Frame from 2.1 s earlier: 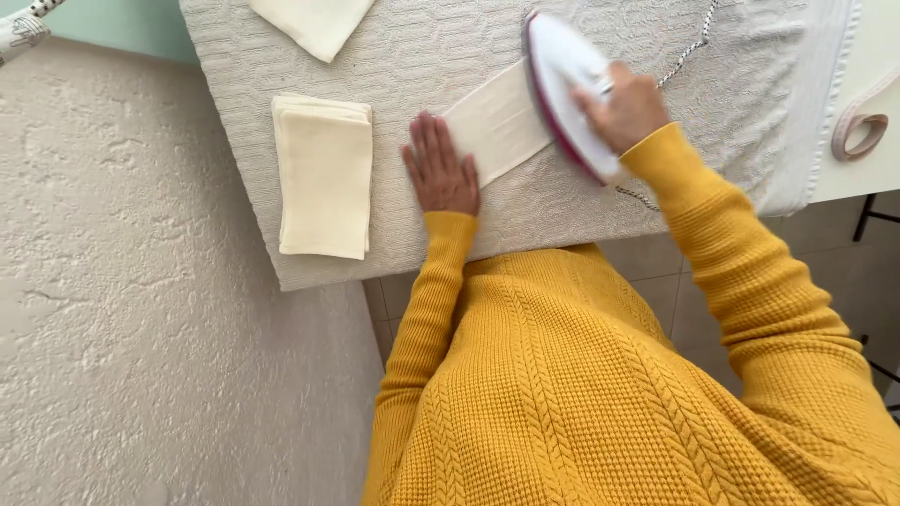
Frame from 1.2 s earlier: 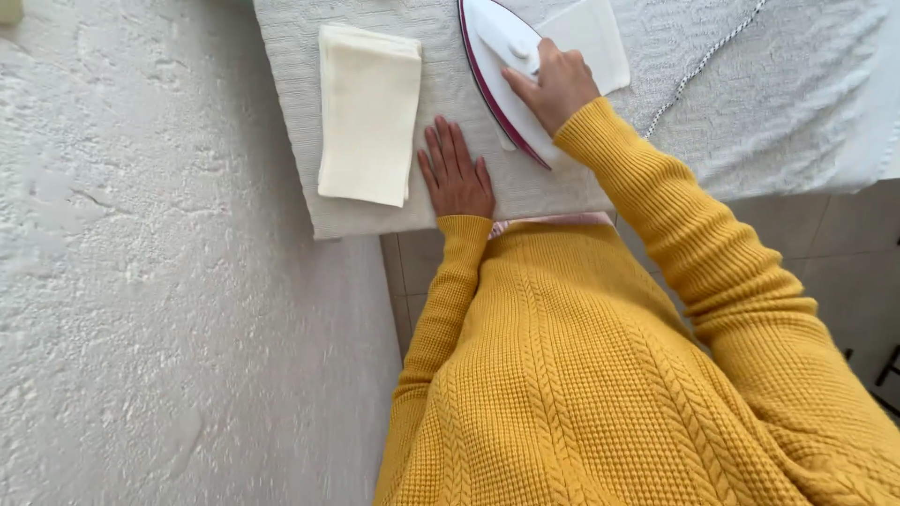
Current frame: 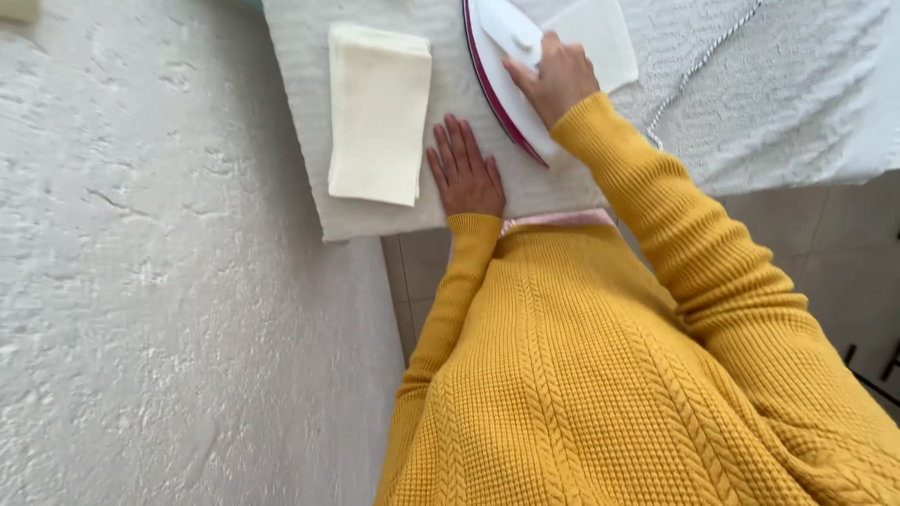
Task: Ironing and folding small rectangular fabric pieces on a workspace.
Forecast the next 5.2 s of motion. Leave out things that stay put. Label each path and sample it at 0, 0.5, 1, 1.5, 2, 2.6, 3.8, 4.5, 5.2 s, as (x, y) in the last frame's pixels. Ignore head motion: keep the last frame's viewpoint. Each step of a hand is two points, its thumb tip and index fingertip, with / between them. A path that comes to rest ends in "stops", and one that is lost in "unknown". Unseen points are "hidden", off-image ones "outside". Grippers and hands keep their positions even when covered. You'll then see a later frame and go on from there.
white and magenta iron: (516, 73) (527, 88) (528, 84) (539, 61) (623, 31) outside (669, 24) (606, 37) (551, 64)
cream rectangular fabric piece: (584, 53) (584, 53) (584, 53) (584, 53) (599, 20) (672, 7) (636, 17) (620, 18) (620, 18)
left hand: (492, 157)/(461, 125) (491, 155)/(461, 122) (492, 156)/(462, 122) (504, 138)/(481, 101) (518, 113)/(491, 71) (514, 87)/(496, 81) (510, 68)/(489, 75) (492, 60)/(484, 73) (495, 100)/(482, 75)
right hand: (508, 67)/(543, 58) (518, 77)/(553, 66) (521, 72)/(554, 68) (537, 55)/(569, 52) (621, 23)/(648, 23) (566, 52)/(555, 12) (659, 17)/(681, 16) (592, 34)/(619, 8) (538, 66)/(569, 61)

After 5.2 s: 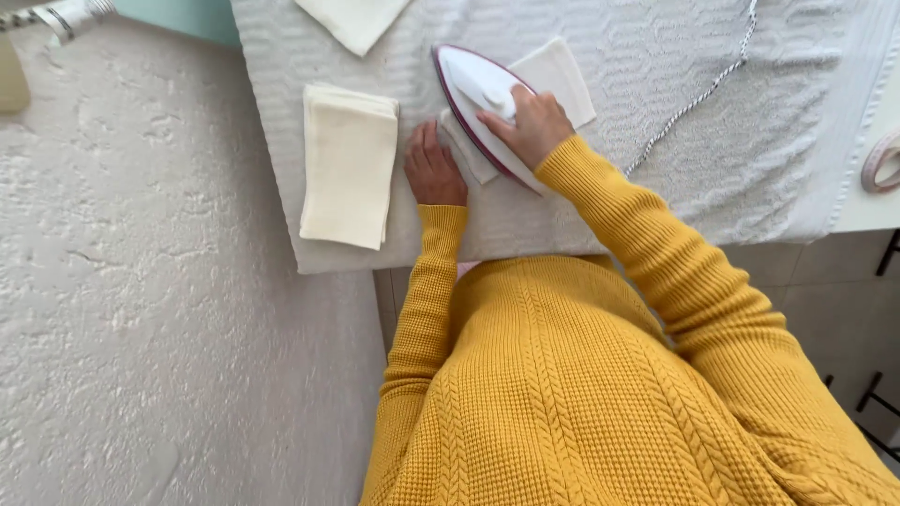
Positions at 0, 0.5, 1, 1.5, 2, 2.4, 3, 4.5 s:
white and magenta iron: (494, 115) (494, 134) (476, 119) (494, 142) (480, 123) (503, 122) (543, 91) (677, 45)
cream rectangular fabric piece: (537, 91) (537, 91) (537, 91) (537, 91) (537, 91) (537, 91) (487, 110) (470, 151)
left hand: (444, 145)/(431, 122) (455, 163)/(428, 134) (455, 169)/(427, 140) (456, 172)/(430, 139) (452, 170)/(428, 139) (454, 165)/(427, 133) (476, 127)/(447, 90) (487, 161)/(450, 107)
right hand: (481, 117)/(513, 111) (484, 133)/(516, 119) (467, 113)/(500, 106) (485, 136)/(516, 123) (473, 119)/(506, 109) (497, 116)/(526, 110) (538, 80)/(568, 79) (496, 144)/(491, 128)

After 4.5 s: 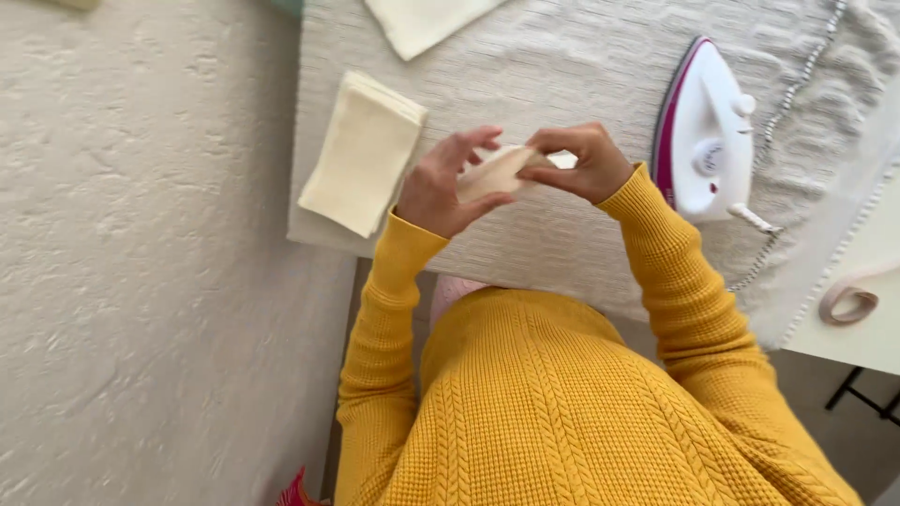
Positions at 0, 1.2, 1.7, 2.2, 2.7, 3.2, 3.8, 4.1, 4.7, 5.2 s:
white and magenta iron: (706, 134) (706, 134) (706, 134) (706, 134) (703, 154) (598, 167) (542, 180) (529, 179) (527, 204) (527, 206)
cream rectangular fabric piece: (499, 171) (374, 151) stops
cream rectangular fabric piece: (425, 20) outside outside (548, 199) (551, 188) (535, 185) (583, 162) stops
left hand: (512, 187)/(494, 129) (314, 187)/(295, 184) (489, 33)/(474, 25) (496, 175)/(502, 170) (495, 165)/(483, 166) (497, 165)/(488, 168) (479, 175)/(478, 164) (482, 190)/(477, 171) (477, 194)/(474, 173) (471, 204)/(471, 172)
right hand: (524, 177)/(523, 162) (435, 24)/(442, 24) (483, 32)/(498, 14) (598, 167)/(598, 162) (709, 133)/(738, 132) (592, 150)/(610, 160) (532, 173)/(560, 166) (519, 166)/(547, 158) (521, 195)/(548, 184) (521, 198)/(551, 193)

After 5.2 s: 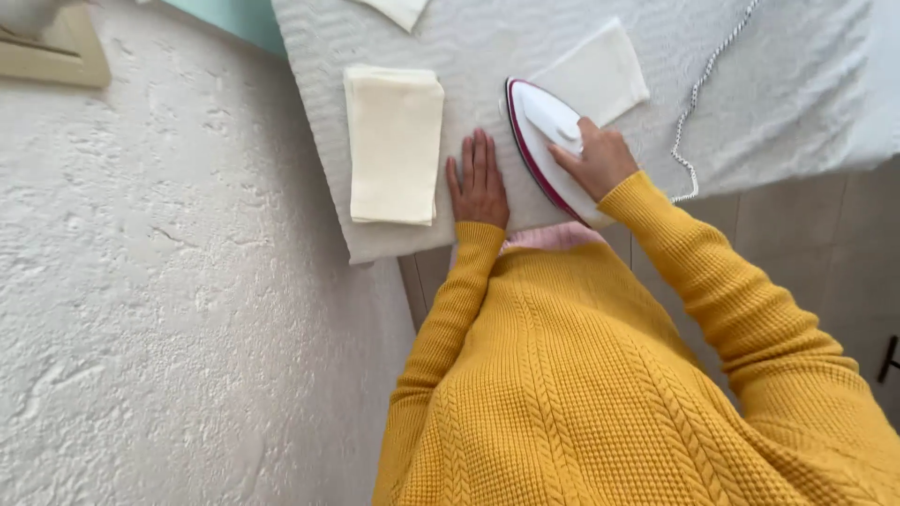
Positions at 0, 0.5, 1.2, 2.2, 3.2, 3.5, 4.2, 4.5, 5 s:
white and magenta iron: (555, 150) (546, 146) (545, 133) (543, 129) (544, 129) (529, 110) (537, 103) (552, 117) (560, 83)
left hand: (496, 171)/(486, 138) (497, 174)/(486, 140) (497, 169)/(487, 134) (496, 173)/(487, 139) (495, 172)/(485, 137) (493, 177)/(486, 140) (497, 171)/(487, 136) (499, 168)/(487, 134) (511, 154)/(495, 118)
right hand: (547, 144)/(573, 128) (542, 134)/(565, 116) (540, 120)/(567, 110) (537, 118)/(566, 109) (538, 123)/(567, 112) (526, 97)/(555, 87) (530, 87)/(559, 82) (544, 107)/(575, 96) (555, 69)/(585, 56)

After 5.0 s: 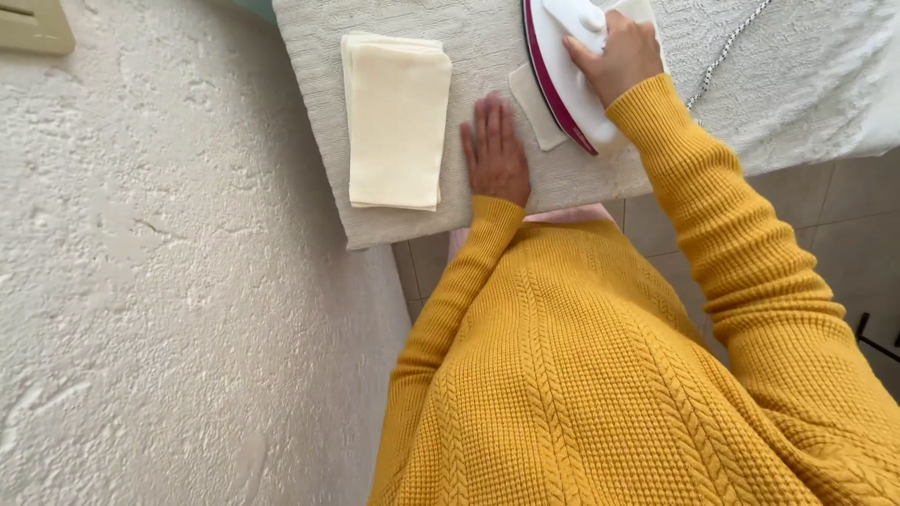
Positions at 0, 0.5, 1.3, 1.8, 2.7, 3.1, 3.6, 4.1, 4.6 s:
white and magenta iron: (572, 63) (600, 69) (597, 48) (607, 52) (628, 41) (627, 41) (633, 41) (640, 46) (651, 51)
cream rectangular fabric piece: (546, 98) (599, 35) (627, 27) (641, 15) (675, 10) (686, 9) (695, 18) (689, 26) (699, 12)
left hand: (519, 140)/(503, 102) (548, 108)/(525, 63) (560, 97)/(537, 53) (561, 94)/(539, 48) (562, 88)/(544, 40) (553, 85)/(532, 40) stops
right hand: (567, 48)/(599, 34) (591, 48)/(620, 37) (593, 35)/(623, 24) (601, 38)/(633, 24) (620, 26)/(653, 16) (625, 31)/(655, 16) (632, 20)/(661, 6) (641, 25)/(668, 8) (646, 23)/(673, 9)

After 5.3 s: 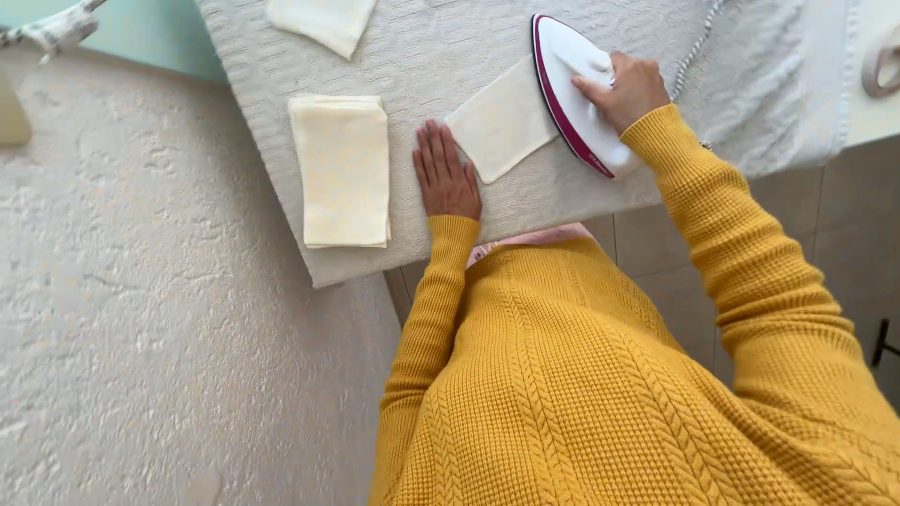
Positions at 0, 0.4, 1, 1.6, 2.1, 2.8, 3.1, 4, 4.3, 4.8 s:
white and magenta iron: (585, 96) (536, 98) (486, 134) (493, 130) (593, 66) outside outside (569, 66) (539, 51) (517, 58)
cream rectangular fabric piece: (506, 119) (506, 119) (506, 119) (506, 119) (506, 119) (557, 86) (524, 28) (498, 102) (489, 105) (480, 111)
left hand: (469, 160)/(440, 128) (457, 187)/(431, 156) (459, 186)/(429, 156) (461, 188)/(431, 158) (465, 132)/(440, 96) (458, 119)/(451, 114) (445, 126)/(443, 107) (444, 109)/(426, 113) (438, 110)/(427, 109) (445, 143)/(423, 121)
right hand: (577, 80)/(609, 67) (528, 86)/(551, 71) (477, 123)/(506, 104) (481, 112)/(511, 95) (586, 50)/(617, 40) (521, 84)/(511, 65) (540, 26)/(549, 19) (560, 51)/(573, 54) (529, 34)/(554, 31) (506, 43)/(542, 33)

